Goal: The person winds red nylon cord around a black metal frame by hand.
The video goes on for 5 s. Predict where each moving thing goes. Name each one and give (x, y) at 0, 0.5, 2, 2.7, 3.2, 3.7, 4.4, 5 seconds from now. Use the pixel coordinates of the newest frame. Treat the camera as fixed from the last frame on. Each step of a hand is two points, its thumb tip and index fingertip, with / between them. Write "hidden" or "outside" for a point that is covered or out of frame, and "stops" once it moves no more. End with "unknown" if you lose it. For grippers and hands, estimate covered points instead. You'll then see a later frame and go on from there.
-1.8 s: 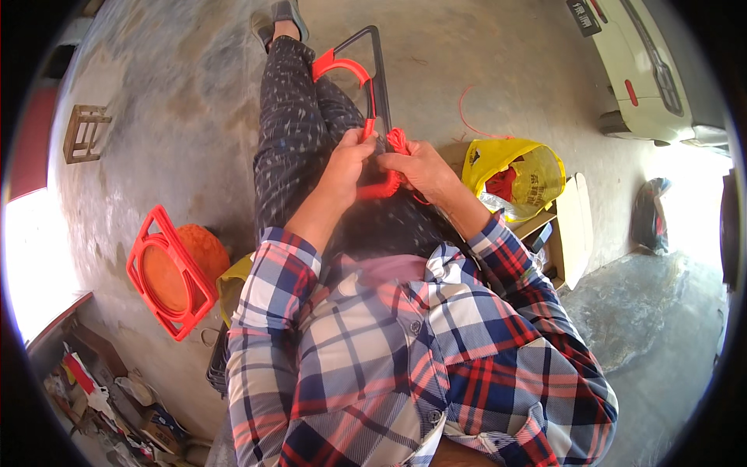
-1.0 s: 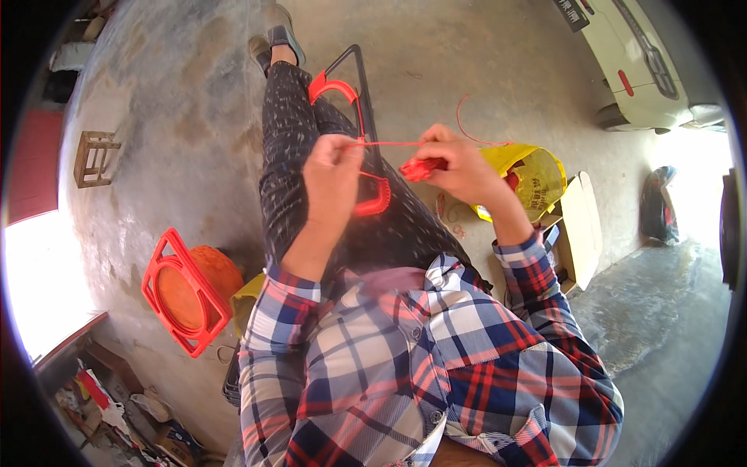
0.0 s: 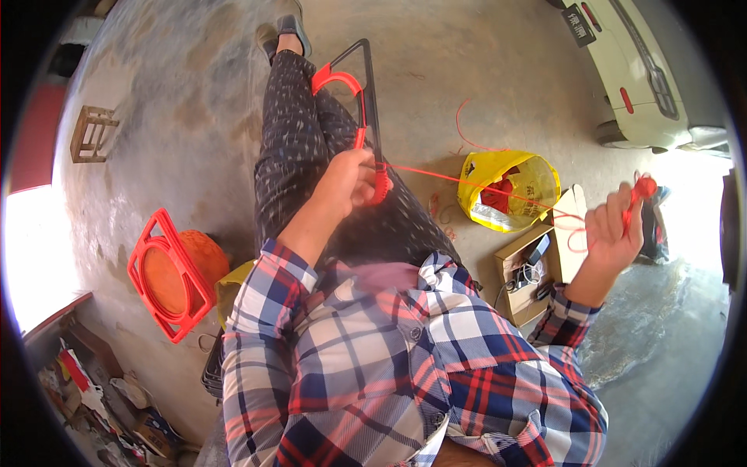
bundle of red nylon cord: (637, 198) (472, 196) (648, 304) (375, 164) (557, 226) (504, 179) (350, 134) (468, 274)
left hand: (369, 156)/(375, 161) (398, 188)/(395, 177) (381, 162)/(380, 133) (362, 136)/(367, 149) (364, 160)/(370, 157) (376, 173)/(371, 169) (354, 165)/(360, 150) (371, 163)/(364, 138)
right hand: (637, 198)/(627, 206) (486, 182)/(464, 192) (658, 282)/(656, 241) (387, 166)/(387, 144) (574, 205)/(551, 201) (515, 170)/(497, 170) (375, 168)/(375, 154) (488, 290)/(464, 254)

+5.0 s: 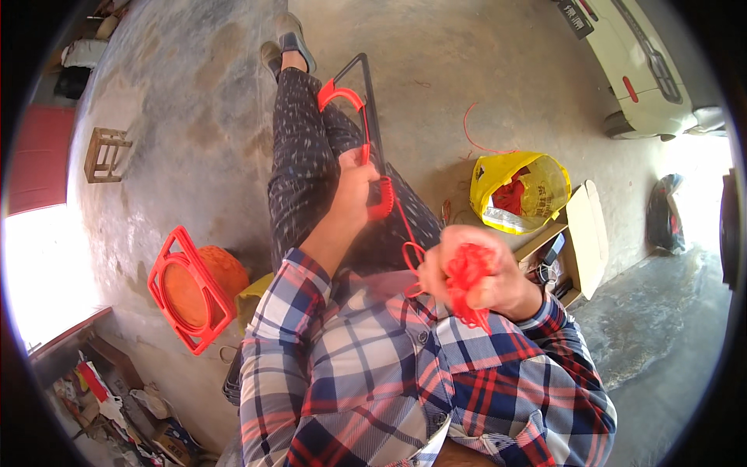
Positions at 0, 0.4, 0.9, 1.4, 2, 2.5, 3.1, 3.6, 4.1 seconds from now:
bundle of red nylon cord: (468, 278) (561, 201) (364, 173) (490, 133) (609, 177) (422, 188) (333, 165) (430, 142) (507, 158)
left hand: (377, 173)/(370, 150) (380, 174)/(381, 151) (355, 163)/(356, 170) (366, 148)/(367, 152) (374, 170)/(355, 146) (416, 197)/(409, 158) (320, 171)/(332, 145) (363, 166)/(359, 144) (377, 189)/(377, 160)
right hand: (487, 293)/(464, 258) (565, 223)/(561, 188) (387, 183)/(381, 144) (495, 128)/(482, 110) (617, 172)/(609, 157) (426, 151)/(406, 163) (414, 147)/(398, 143) (456, 154)/(455, 155) (498, 147)/(496, 145)

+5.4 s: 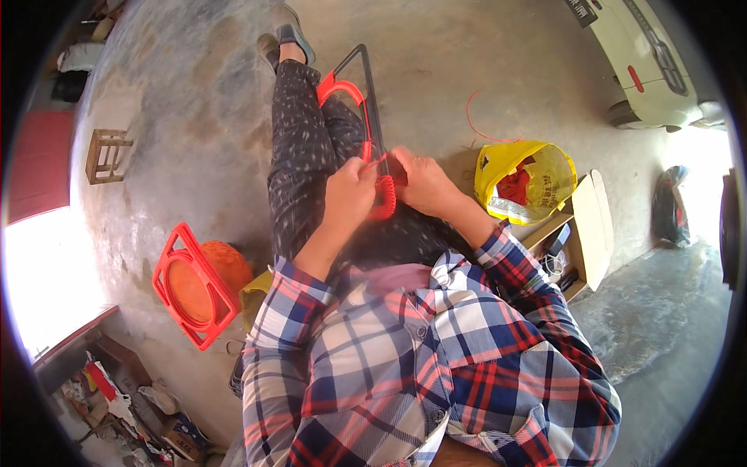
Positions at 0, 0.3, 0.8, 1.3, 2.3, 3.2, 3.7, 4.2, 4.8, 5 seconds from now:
bundle of red nylon cord: (394, 173) (384, 169) (588, 182) (451, 210) (590, 203) (423, 159) (527, 236) (412, 177) (588, 129) (673, 181)
left hand: (366, 165)/(362, 172) (366, 147)/(372, 154) (377, 159)/(372, 142) (426, 204)/(428, 181) (373, 166)/(375, 145) (375, 178)/(381, 151) (379, 170)/(381, 151) (359, 153)/(357, 160) (372, 139)/(373, 152) (374, 141)/(375, 153)
right hand: (395, 182)/(393, 168) (395, 175)/(398, 153) (604, 177)/(583, 194) (472, 186)/(442, 206) (614, 182)/(606, 178) (409, 165)/(414, 160) (488, 247)/(506, 224) (420, 173)/(409, 159) (588, 145)/(578, 135) (670, 179)/(664, 185)

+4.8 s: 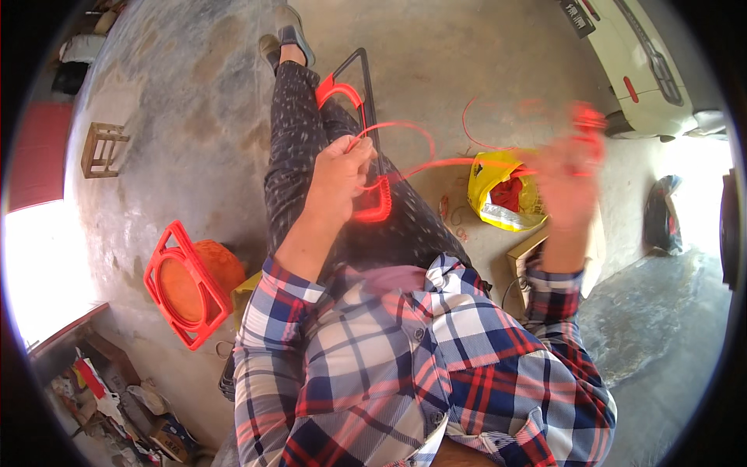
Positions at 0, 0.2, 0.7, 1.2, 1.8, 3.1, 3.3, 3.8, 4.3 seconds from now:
bundle of red nylon cord: (586, 138) (668, 190) (415, 150) (508, 181) (391, 169) (429, 165) (436, 153) (508, 183) (379, 174)
left hand: (372, 140)/(373, 153) (375, 143)/(374, 154) (371, 155)/(370, 154) (377, 174)/(376, 150) (383, 168)/(393, 153) (374, 179)/(379, 155) (374, 179)/(381, 155) (382, 172)/(375, 150) (362, 159)/(357, 163)
right hand: (586, 153)/(576, 143) (666, 189)/(659, 194) (419, 154)/(409, 154) (503, 191)/(501, 201) (422, 176)/(405, 194) (430, 167)/(421, 155) (428, 167)/(416, 151) (490, 204)/(476, 175) (388, 181)/(385, 162)

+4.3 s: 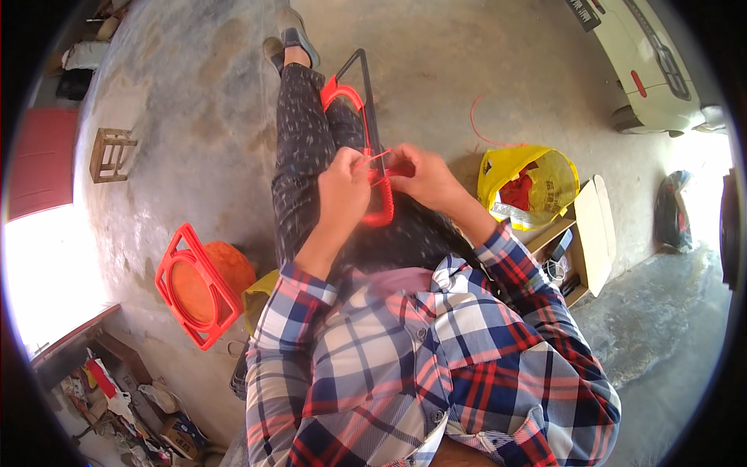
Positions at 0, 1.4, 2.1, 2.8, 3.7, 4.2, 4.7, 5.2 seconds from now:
bundle of red nylon cord: (383, 175) (495, 182) (424, 201) (405, 153) (626, 187) (423, 163) (484, 176) (365, 167)
left hand: (365, 161)/(361, 165) (381, 170)/(379, 152) (413, 187)/(414, 169) (368, 165)/(364, 149) (375, 169)/(381, 151) (380, 176)/(385, 154) (389, 161)/(380, 137) (362, 153)/(358, 156)
right hand: (392, 182)/(389, 163) (484, 193)/(481, 193) (431, 174)/(405, 210) (403, 164)/(397, 161) (645, 171)/(638, 174) (411, 169)/(409, 163) (466, 192)/(456, 176) (392, 178)/(389, 153)

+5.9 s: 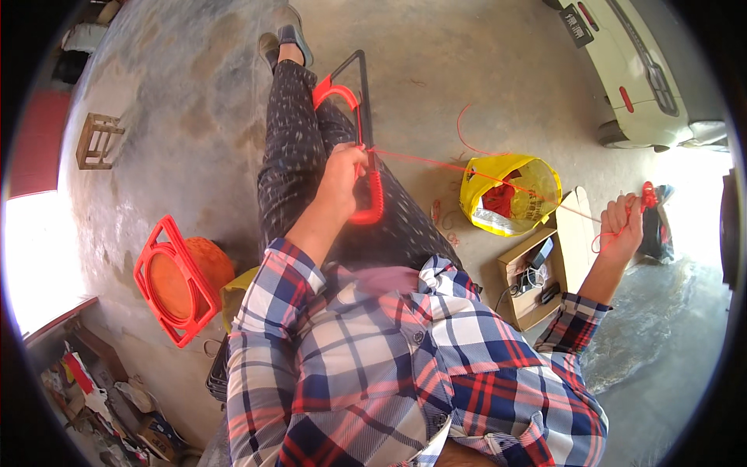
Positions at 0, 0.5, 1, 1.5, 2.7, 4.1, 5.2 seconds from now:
bundle of red nylon cord: (645, 200) (569, 202) (469, 196) (358, 176) (433, 172) (650, 152) (352, 178)
left hand: (362, 154)/(363, 146) (364, 164)/(361, 149) (395, 193)/(394, 179) (348, 167)/(359, 148) (368, 178)/(373, 162) (359, 146)/(358, 144) (336, 165)/(347, 154)
right hand: (635, 198)/(627, 205) (567, 204)/(561, 211) (477, 191)/(468, 206) (387, 162)/(381, 156) (418, 182)/(420, 172) (638, 168)/(630, 180) (410, 151)/(400, 150)

